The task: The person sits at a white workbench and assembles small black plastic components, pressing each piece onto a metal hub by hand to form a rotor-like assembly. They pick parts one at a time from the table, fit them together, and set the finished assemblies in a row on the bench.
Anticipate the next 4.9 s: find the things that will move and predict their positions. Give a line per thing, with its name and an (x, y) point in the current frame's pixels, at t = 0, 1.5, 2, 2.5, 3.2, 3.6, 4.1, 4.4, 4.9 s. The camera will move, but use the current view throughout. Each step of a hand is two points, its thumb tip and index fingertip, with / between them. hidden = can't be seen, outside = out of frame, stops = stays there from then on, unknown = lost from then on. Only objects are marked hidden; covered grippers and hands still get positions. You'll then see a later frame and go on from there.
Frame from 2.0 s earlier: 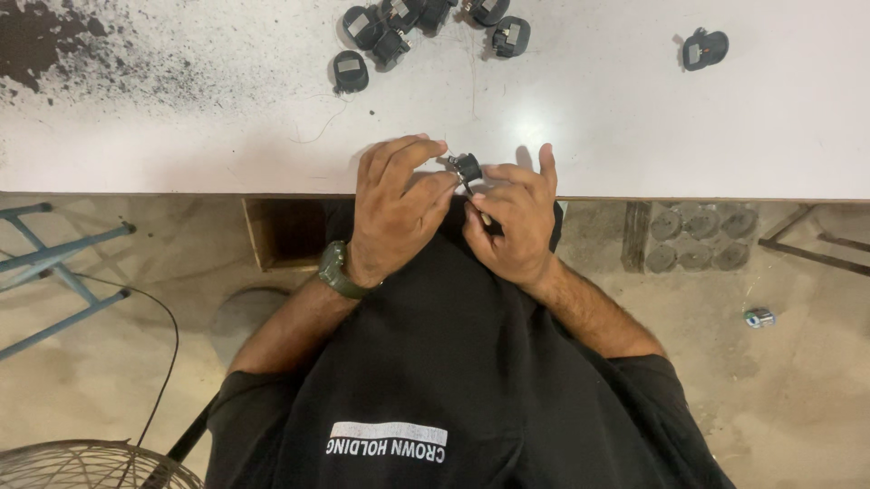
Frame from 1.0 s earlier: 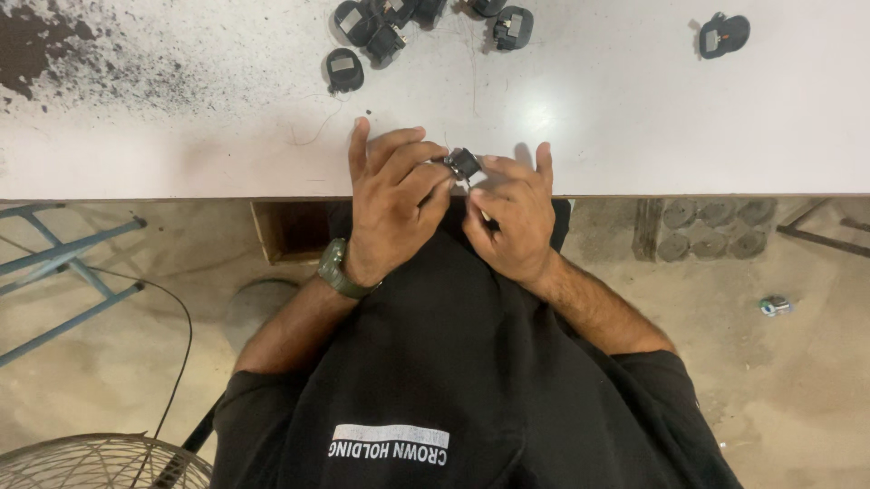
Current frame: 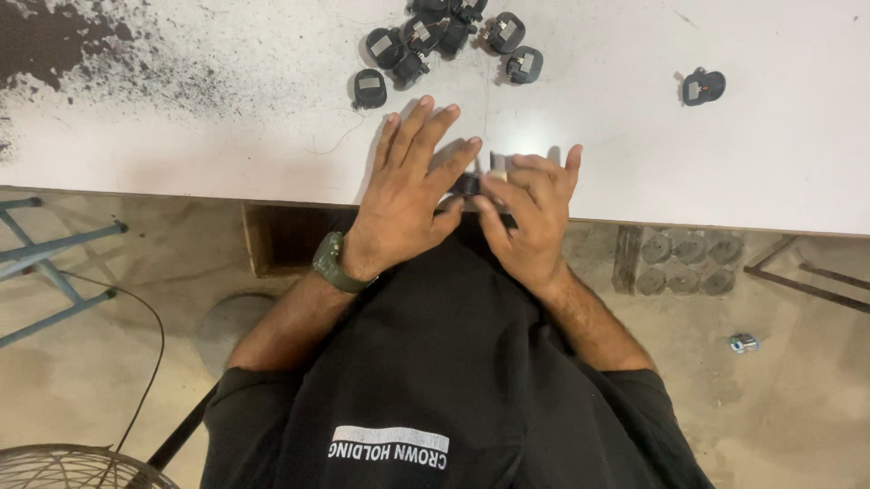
small knife with taped handle: (498, 173) (502, 181) (489, 180) (497, 179) (494, 178) (503, 214) (492, 224) (580, 168) (538, 156)
black coil with metal tab: (466, 185) (482, 210) (471, 206) (474, 199) (469, 199) (484, 194) (485, 194) (578, 136) (671, 99)
black coil with metal tab: (523, 65) (523, 65) (523, 65) (523, 65) (523, 65) (523, 65) (523, 65) (523, 65) (489, 151)
left hand: (462, 201)/(479, 147) (463, 222)/(464, 216) (443, 213)/(446, 210) (448, 205)/(450, 203) (449, 201)/(452, 193) (461, 198)/(457, 194) (469, 204)/(465, 197) (513, 129)/(474, 111) (489, 168)/(490, 140)
right hand: (478, 202)/(486, 182) (487, 224)/(492, 199) (470, 223)/(488, 198) (471, 215)/(492, 198) (469, 216)/(487, 193) (492, 216)/(502, 210) (485, 219)/(490, 216) (567, 170)/(578, 160) (524, 191)/(524, 166)

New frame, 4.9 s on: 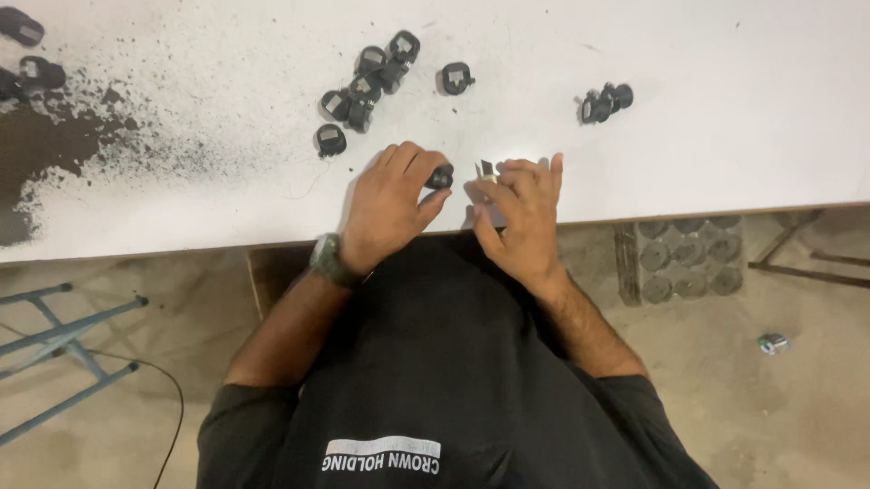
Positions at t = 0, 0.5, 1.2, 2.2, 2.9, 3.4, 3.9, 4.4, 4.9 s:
small knife with taped handle: (488, 175) (452, 232) (460, 190) (453, 243) (449, 244) (448, 247) (442, 243) (449, 217) (456, 190)
black coil with metal tab: (438, 175) (427, 212) stops
left hand: (445, 191)/(439, 166) (422, 221)/(427, 203) (418, 247)/(413, 236) (420, 226)/(418, 224) (414, 225)/(411, 220) (424, 225)/(420, 223) (415, 225)/(415, 219) (415, 227)/(415, 221) (405, 217)/(401, 206)
right hand: (482, 208)/(476, 185) (446, 249)/(448, 235) (441, 223)/(452, 202) (443, 237)/(447, 234) (441, 238)/(445, 236) (437, 240)/(443, 238) (440, 241)/(443, 241) (436, 231)/(434, 235) (429, 229)/(436, 199)

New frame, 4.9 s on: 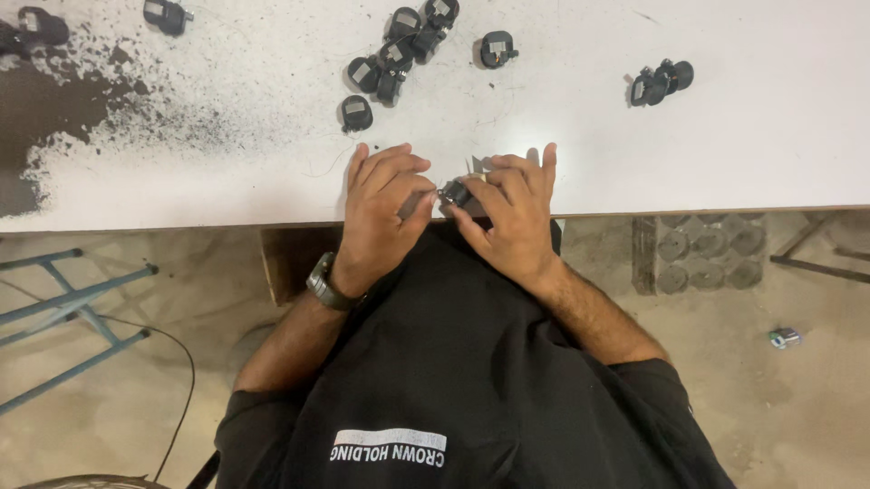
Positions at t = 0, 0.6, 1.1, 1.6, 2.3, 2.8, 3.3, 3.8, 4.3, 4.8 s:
small knife with taped handle: (487, 171) (475, 181) (488, 177) (489, 239) (521, 212) (543, 159) (495, 165) (494, 169) (540, 224) (486, 223)
black coil with metal tab: (455, 193) (459, 202) (463, 203) (468, 202) (502, 170) (624, 85) stops
black coil with metal tab: (496, 49) (496, 49) (496, 49) (496, 49) (496, 49) (497, 128) (471, 186) stops
left hand: (432, 199)/(429, 187) (442, 214)/(439, 213) (438, 211)/(436, 209) (451, 214)/(448, 209) (457, 177)/(462, 158) (498, 137)/(499, 107) (444, 204)/(447, 190) (456, 206)/(451, 197) stops
right hand: (456, 212)/(466, 181) (452, 221)/(463, 193) (469, 222)/(474, 198) (481, 231)/(484, 226) (514, 200)/(517, 188) (521, 192)/(528, 167) (467, 204)/(483, 177) (469, 204)/(486, 179) (527, 222)/(547, 215) (479, 215)/(484, 209)

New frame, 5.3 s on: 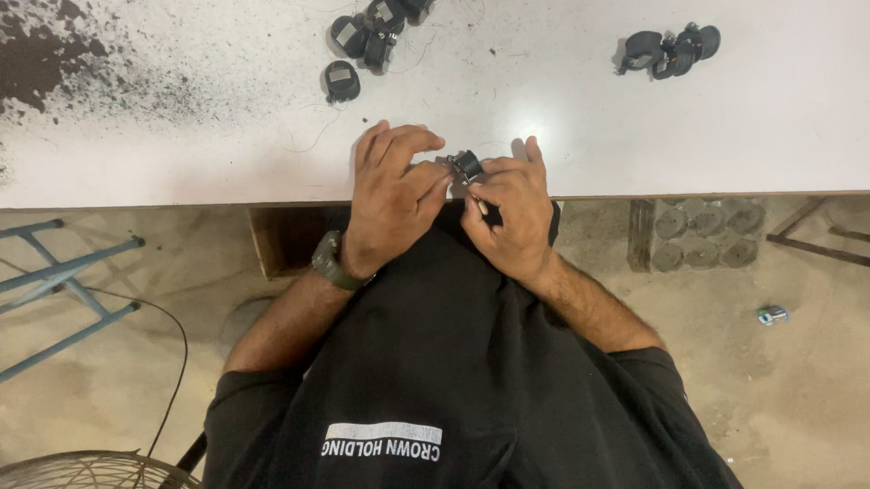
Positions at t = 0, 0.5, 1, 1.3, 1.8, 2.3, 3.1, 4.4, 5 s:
small knife with taped handle: (481, 204) (482, 212) (503, 146) (489, 135) (484, 145) (486, 148) (504, 176) (502, 153) (488, 161)
black coil with metal tab: (466, 166) (468, 164) (454, 146) (447, 161) (459, 168) (458, 170) (465, 173) (612, 52) (612, 52)
black coil with metal tab: (341, 80) (341, 80) (341, 80) (341, 80) (341, 80) (341, 80) (341, 80) (379, 112) (463, 179)
left hand: (448, 179)/(443, 178) (448, 182)/(449, 174) (445, 153)/(443, 127) (457, 166)/(440, 145) (448, 174)/(447, 162) (429, 177)/(428, 175) (444, 178)/(435, 175) (396, 126)/(382, 96) (441, 195)/(445, 181)
right hand: (473, 198)/(479, 191) (474, 194)/(476, 196) (472, 189)/(486, 160) (455, 183)/(473, 151) (456, 186)/(471, 158) (457, 186)/(472, 161) (480, 191)/(484, 181) (498, 175)/(486, 159) (460, 194)/(477, 170)

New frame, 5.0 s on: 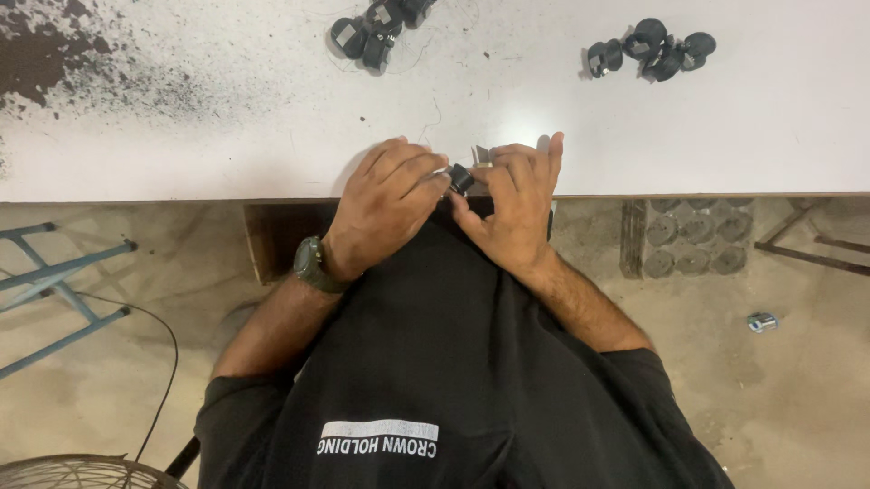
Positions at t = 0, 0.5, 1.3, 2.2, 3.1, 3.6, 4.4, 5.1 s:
small knife with taped handle: (484, 162) (476, 215) (474, 214) (488, 149) (482, 175) (474, 210) (510, 156) (480, 142)
black coil with metal tab: (459, 178) (459, 178) (457, 174) (452, 169) (452, 172) (456, 174) (584, 67) (584, 67)
black coil with metal tab: (348, 37) (348, 37) (348, 37) (348, 37) (348, 37) (348, 37) (390, 97) (444, 162)
left hand: (438, 194)/(442, 180) (440, 191)/(439, 190) (441, 187)/(438, 188) (435, 182)/(430, 155) (431, 182)/(425, 178) (438, 186)/(433, 182) (398, 110)/(391, 74) (432, 181)/(431, 174)
right hand: (457, 194)/(473, 170) (468, 206)/(475, 203) (466, 204)/(470, 203) (468, 189)/(476, 162) (465, 196)/(469, 177) (467, 200)/(469, 195) (508, 173)/(497, 162) (455, 187)/(465, 159)

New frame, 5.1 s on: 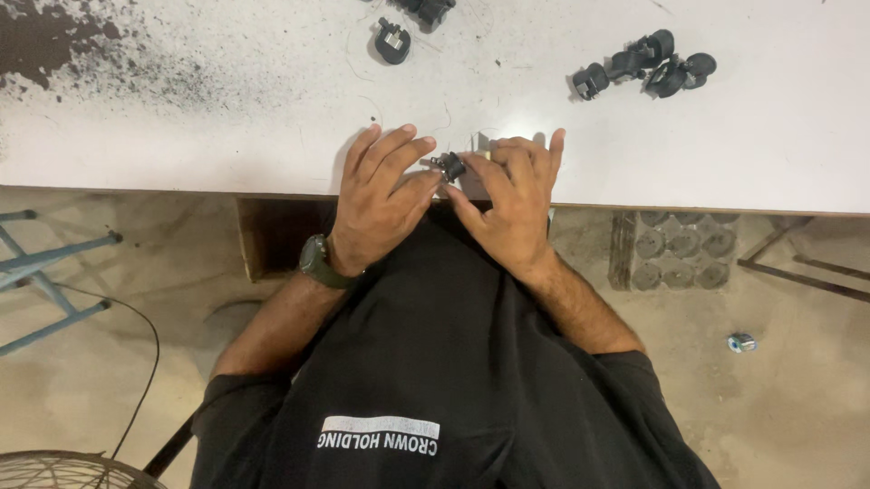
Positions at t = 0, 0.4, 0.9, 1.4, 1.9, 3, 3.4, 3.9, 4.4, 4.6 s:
small knife with taped handle: (484, 148) (470, 201) (466, 205) (467, 212) hidden (467, 152) (468, 149) (470, 211) (496, 184) (551, 136)
black coil with metal tab: (450, 166) (451, 166) (450, 165) (447, 164) (448, 162) (442, 172) (443, 172) (451, 174) (477, 141) (567, 84)
left hand: (435, 184)/(435, 177) (435, 183)/(433, 180) (439, 180)/(437, 179) (433, 180)/(434, 177) (433, 177)/(434, 173) (417, 186)/(419, 180) (419, 178)/(414, 174) (433, 183)/(425, 181) (437, 153)/(422, 140) (420, 58)/(374, 29)
right hand: (457, 191)/(469, 164) (461, 196)/(466, 186) (458, 197)/(462, 190) (460, 194)/(457, 192) (458, 186)/(454, 187) (442, 193)/(455, 168) (451, 190)/(459, 164) (460, 202)/(462, 195) (488, 170)/(490, 163) (541, 150)/(547, 140)

